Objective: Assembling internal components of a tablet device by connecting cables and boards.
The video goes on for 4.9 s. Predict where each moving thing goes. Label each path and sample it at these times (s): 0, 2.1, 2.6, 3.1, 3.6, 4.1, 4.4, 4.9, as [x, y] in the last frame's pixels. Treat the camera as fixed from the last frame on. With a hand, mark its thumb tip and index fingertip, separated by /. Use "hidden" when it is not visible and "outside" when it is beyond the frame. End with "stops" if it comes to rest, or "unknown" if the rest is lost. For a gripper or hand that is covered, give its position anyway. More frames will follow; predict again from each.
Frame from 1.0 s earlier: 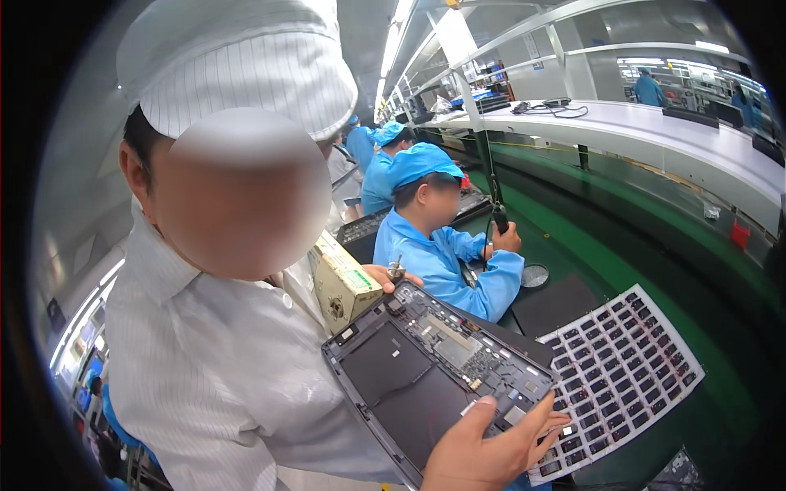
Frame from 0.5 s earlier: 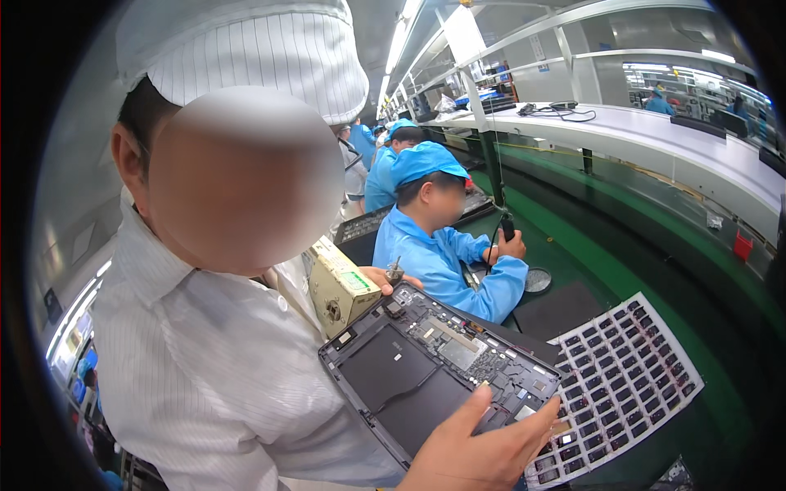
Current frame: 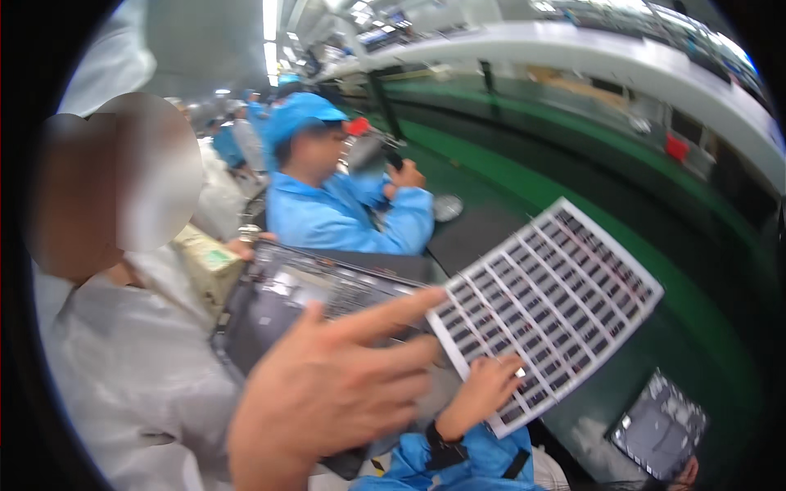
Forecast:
small black speaker module with wires: hidden hidden [577, 401] [629, 410] [649, 399] [638, 419] [638, 412] [642, 403]
tablet circuit board: [662, 395] [662, 395] [662, 395] [662, 395] [662, 395] [662, 395] [662, 395] [666, 412]
left hand: [445, 384]/[452, 366] [350, 391]/[363, 402] [573, 402]/[583, 378] [622, 412]/[632, 398] [639, 424]/[652, 401] [649, 428]/[654, 419] [657, 415]/[657, 410] [659, 398]/[665, 393]

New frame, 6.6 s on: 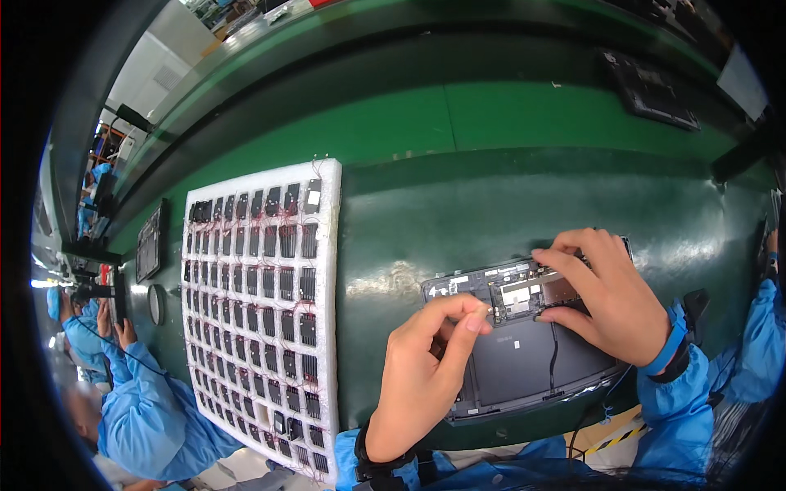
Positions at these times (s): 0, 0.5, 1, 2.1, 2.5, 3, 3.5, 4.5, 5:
small black speaker module with wires: [438, 347] [435, 354] [411, 361] [462, 353] [464, 353] [466, 358] hidden hidden hidden
tablet circuit board: [537, 295] [539, 295] [537, 325] [558, 310] [555, 305] [552, 308] [550, 308] [539, 314] [539, 315]
left hand: [476, 316]/[479, 307] [476, 323]/[483, 318] [486, 397]/[495, 396] [503, 323]/[502, 320] [502, 319]/[499, 312] [499, 320]/[502, 308] [497, 318]/[498, 310] [481, 329]/[479, 324] [482, 329]/[483, 320]
right hand: [554, 316]/[546, 258] [560, 315]/[558, 265] [559, 335]/[545, 321] [551, 321]/[549, 289] [550, 314]/[554, 283] [547, 315]/[553, 287] [545, 314]/[552, 289] [532, 320]/[539, 293] [534, 319]/[541, 293]

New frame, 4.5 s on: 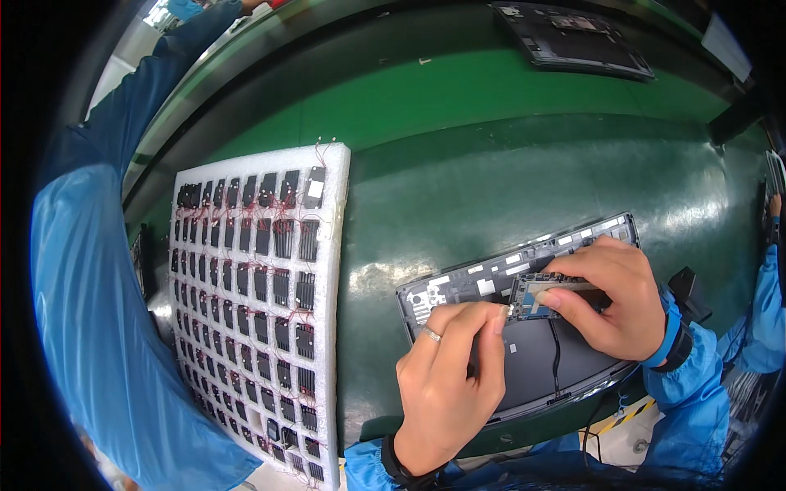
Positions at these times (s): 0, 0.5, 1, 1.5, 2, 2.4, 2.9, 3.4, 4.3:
left hand: [493, 314]/[492, 307] [494, 314]/[496, 303] [493, 319]/[496, 304] [494, 325]/[497, 304] [490, 322]/[495, 308] [495, 325]/[505, 312] [500, 320]/[497, 295] [515, 333]/[510, 296] [513, 335]/[513, 298]
right hand: [547, 300]/[553, 272] [549, 299]/[554, 271] [550, 301]/[555, 270] [551, 300]/[556, 272] [549, 303]/[557, 275] [550, 306]/[557, 280] [554, 299]/[561, 270] [551, 311]/[552, 272] [532, 332]/[532, 278]

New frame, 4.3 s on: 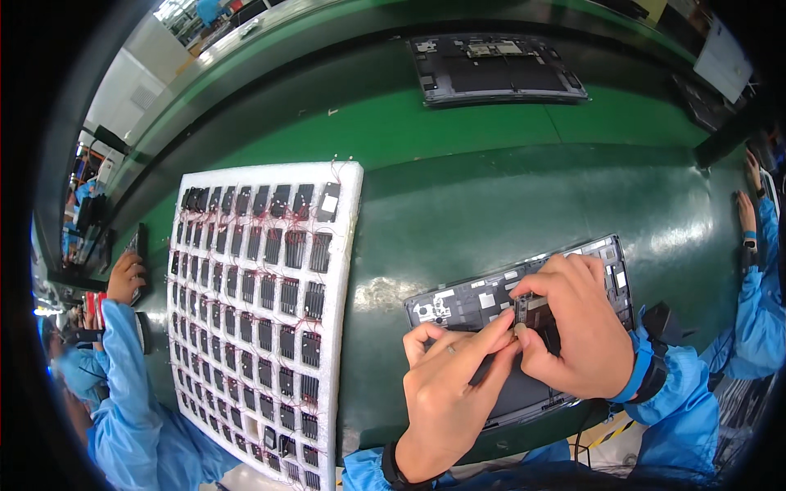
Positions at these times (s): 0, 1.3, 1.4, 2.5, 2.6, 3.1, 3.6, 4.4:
open dark gray tablet housing: [496, 69] [496, 69] [496, 69] [496, 69] [496, 69] [422, 87] [550, 118] [670, 216]
left hand: [506, 344]/[506, 309] [477, 357]/[468, 323] [476, 357]/[467, 325] [467, 360]/[443, 324] [397, 377]/[355, 322] [349, 105]/[334, 120] [468, 110]/[466, 108] [545, 178]/[524, 148]
right hand: [524, 341]/[524, 291] [703, 166]/[670, 151] [726, 175]/[691, 157] [568, 349]/[570, 274] [650, 343]/[657, 266] [555, 110]/[547, 104] [648, 154]/[635, 145] [688, 290]/[701, 248]

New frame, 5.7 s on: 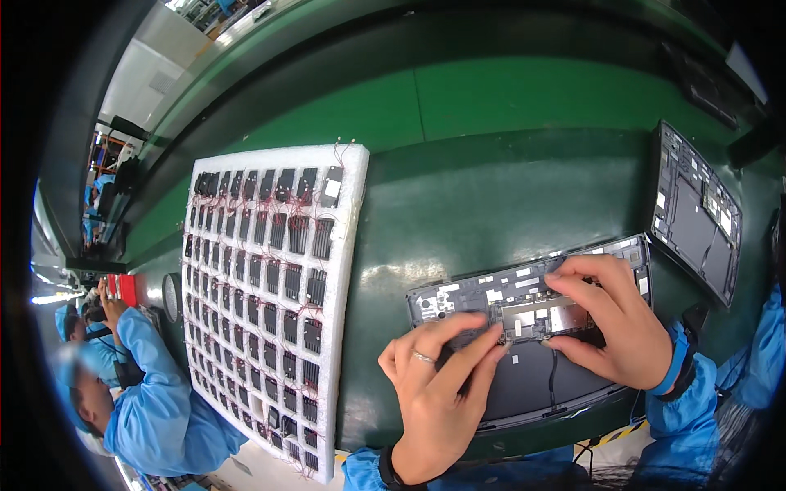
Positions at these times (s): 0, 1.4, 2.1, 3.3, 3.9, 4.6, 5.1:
tablet circuit board: [544, 319] [569, 336] [557, 338] [556, 338] [559, 338] [562, 342] [554, 338]
left hand: [494, 355]/[495, 334] [538, 360]/[534, 335] [531, 366]/[534, 341] [537, 366]/[536, 338] stops
right hand: [558, 347]/[550, 285] [565, 363]/[564, 301] [538, 364]/[541, 305] [541, 359]/[537, 301] [541, 358]/[539, 300] [547, 360]/[538, 310] [548, 362]/[540, 299]

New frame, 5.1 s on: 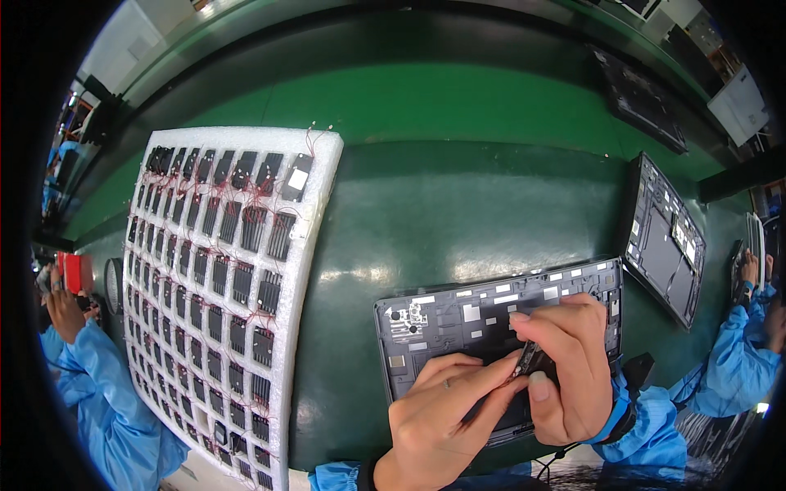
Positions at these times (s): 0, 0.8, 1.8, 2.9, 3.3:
tablet circuit board: [528, 358] [540, 332] [521, 304] [526, 319] [523, 323]
left hand: [509, 387]/[507, 363] [497, 364]/[483, 335] [484, 321]/[470, 294] [482, 335]/[480, 304] [467, 344]/[471, 305]
right hand: [521, 382]/[519, 319] [585, 344]/[619, 243] [510, 409]/[518, 366] [564, 351]/[587, 329] [569, 350]/[582, 332]

